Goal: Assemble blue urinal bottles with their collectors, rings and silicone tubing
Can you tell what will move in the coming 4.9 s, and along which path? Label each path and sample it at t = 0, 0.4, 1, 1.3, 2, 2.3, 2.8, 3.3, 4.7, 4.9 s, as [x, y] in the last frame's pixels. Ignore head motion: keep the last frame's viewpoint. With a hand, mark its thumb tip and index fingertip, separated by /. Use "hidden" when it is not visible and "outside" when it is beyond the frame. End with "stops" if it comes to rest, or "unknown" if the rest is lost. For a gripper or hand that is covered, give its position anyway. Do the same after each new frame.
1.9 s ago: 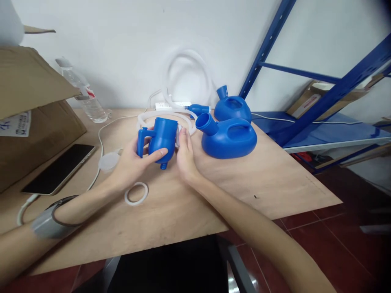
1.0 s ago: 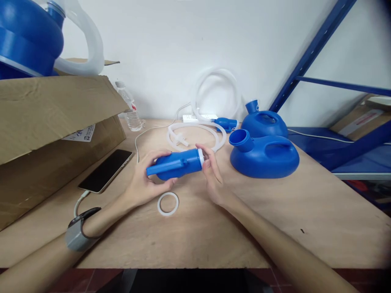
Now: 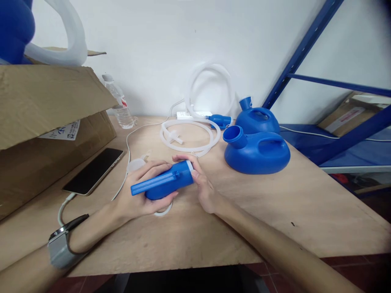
blue collector cup with handle: [166, 181] [168, 179] [158, 159] [162, 163] [144, 167] stops
white ring: [191, 168] [191, 165] [178, 158] [181, 160] hidden hidden hidden hidden [177, 155] [177, 155]
white ring: [162, 210] [162, 210] [162, 210] [160, 196] [184, 167] [188, 159] [209, 154] [219, 139] [211, 149] [209, 151]
blue urinal bottle: [257, 153] [257, 153] [257, 153] [257, 153] [257, 153] [257, 153] [257, 153] [248, 164] [242, 173] [245, 175]
left hand: [177, 191]/[176, 167] [178, 188]/[177, 166] [167, 164]/[147, 136] [170, 169]/[144, 132] [183, 179]/[188, 158] [188, 170]/[196, 157] [211, 157]/[213, 137] [231, 142]/[224, 128] [220, 147]/[217, 126] [222, 151]/[214, 126]
right hand: [192, 168]/[176, 158] [191, 160]/[177, 156] [164, 211]/[162, 195] [164, 202]/[162, 201] [182, 172]/[177, 172] [186, 166]/[188, 163] [232, 141]/[242, 129] [222, 154]/[227, 141] [211, 156]/[216, 141] [211, 160]/[209, 129]

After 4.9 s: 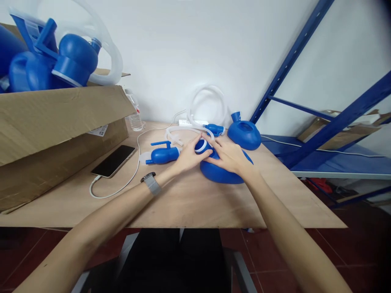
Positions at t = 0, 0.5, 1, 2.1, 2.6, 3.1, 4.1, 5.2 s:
blue collector cup with handle: [164, 155] [164, 155] [164, 155] [165, 150] [159, 145] [159, 145] [163, 147] [176, 153]
white ring: [179, 151] [179, 151] hidden [178, 150] [172, 141] [172, 141] [174, 148] hidden
white ring: [201, 146] [200, 145] [199, 146] [205, 137] stops
blue urinal bottle: [225, 166] [225, 168] [225, 169] [226, 165] [227, 156] stops
translucent round lid: [145, 158] [145, 158] [145, 158] hidden [142, 154] [132, 136] [190, 159] [194, 154]
left hand: [211, 150]/[207, 132] [214, 150]/[206, 134] [200, 137]/[206, 139] [167, 145]/[165, 139] [149, 160]/[152, 152] [140, 139]/[138, 131] [168, 151]/[162, 141] [179, 161]/[178, 149]
right hand: [204, 156]/[204, 134] [206, 157]/[201, 137] [202, 158]/[202, 134] [203, 156]/[203, 134] [189, 156]/[181, 139] [178, 164]/[175, 150] [188, 148]/[186, 152] [189, 149]/[186, 146]

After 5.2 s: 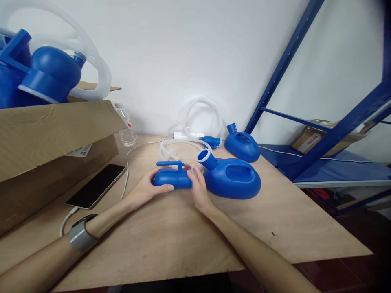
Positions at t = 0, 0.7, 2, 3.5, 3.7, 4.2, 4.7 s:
blue collector cup with handle: [172, 177] [170, 177] [169, 180] [165, 178] [166, 176] [163, 170] [160, 169]
translucent round lid: [192, 173] [190, 173] [188, 175] [183, 171] [183, 170] [182, 168] [176, 167]
left hand: [175, 184]/[173, 168] [175, 184]/[172, 168] [173, 185]/[170, 171] [172, 184]/[166, 170] [173, 182]/[167, 168] [167, 174]/[161, 160] [161, 174]/[147, 153]
right hand: [187, 168]/[182, 164] [185, 166]/[181, 160] [183, 171]/[181, 175] [178, 175]/[174, 162] [179, 174]/[174, 160] [180, 176]/[179, 160] [182, 181]/[182, 168]

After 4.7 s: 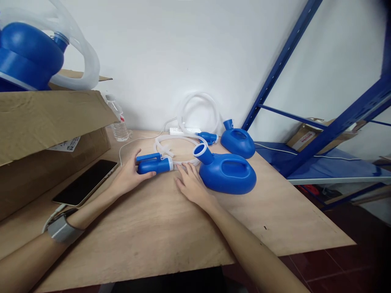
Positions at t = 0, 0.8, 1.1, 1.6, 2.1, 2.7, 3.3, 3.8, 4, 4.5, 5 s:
blue collector cup with handle: [153, 165] [144, 160] [148, 163] [155, 167] [146, 164] [153, 175] stops
translucent round lid: [170, 164] [161, 156] [163, 162] [173, 165] [163, 162] [162, 170] stops
coiled silicone tube with cap: [178, 150] [178, 150] [178, 150] [178, 150] [178, 150] [178, 150] [180, 149] [186, 151] [188, 153] [190, 154] [191, 158]
left hand: [155, 170]/[141, 149] [147, 163]/[138, 150] [149, 166]/[144, 160] [152, 173]/[154, 169] [138, 171]/[148, 157] [159, 160]/[162, 150] [167, 152]/[170, 144] [197, 142]/[192, 134] [206, 152]/[202, 142] [203, 167]/[200, 145] [208, 163]/[199, 144]
right hand: [177, 178]/[177, 164] [180, 176]/[177, 169] [178, 177]/[177, 164] [177, 178]/[176, 162] [176, 179]/[174, 164] [176, 180]/[175, 165] [186, 168]/[178, 157] [225, 150]/[221, 156] [223, 151]/[220, 157] [219, 157]/[220, 157] unknown

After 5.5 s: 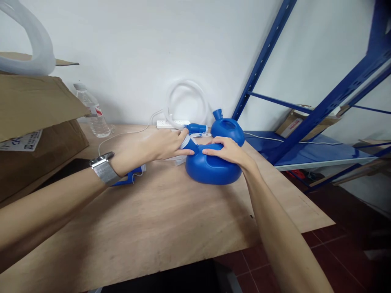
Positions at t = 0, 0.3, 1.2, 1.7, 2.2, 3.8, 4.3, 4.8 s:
left hand: [194, 153]/[184, 136] [186, 158]/[189, 139] unknown
right hand: [202, 150]/[204, 147] [205, 152]/[205, 147] [204, 154]/[205, 148] [206, 153]/[204, 147] [197, 145]/[198, 148] [197, 148]/[197, 148] [197, 149]/[195, 147] [197, 147]/[194, 150]

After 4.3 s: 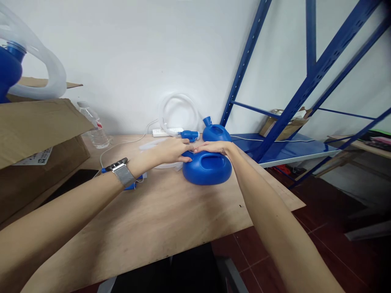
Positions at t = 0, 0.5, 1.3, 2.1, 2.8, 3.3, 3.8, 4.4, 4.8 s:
blue collector cup with handle: [133, 183] [133, 183] [133, 183] [133, 183] [133, 183] [133, 183] [133, 183] [128, 174] [126, 174]
blue urinal bottle: [207, 168] [206, 166] [206, 167] [206, 167] [207, 167] [207, 167] [206, 167] [220, 161] [221, 159]
coiled silicone tube with cap: [164, 160] [164, 159] [164, 159] [164, 160] [164, 160] [164, 159] [164, 159] [174, 151] [175, 151]
left hand: [191, 160]/[194, 152] [191, 160]/[191, 151] [190, 160]/[191, 150] [191, 160]/[189, 150] [191, 160]/[190, 150] [191, 159]/[190, 149] [192, 161]/[192, 144] [136, 172]/[136, 159] [128, 178]/[127, 162]
right hand: [192, 152]/[190, 151] [191, 151]/[189, 153] [192, 148]/[195, 155] [194, 150]/[194, 157] [193, 152]/[195, 156] [193, 159]/[199, 157] [189, 160]/[198, 154] [207, 153]/[209, 146] [194, 170]/[187, 173]

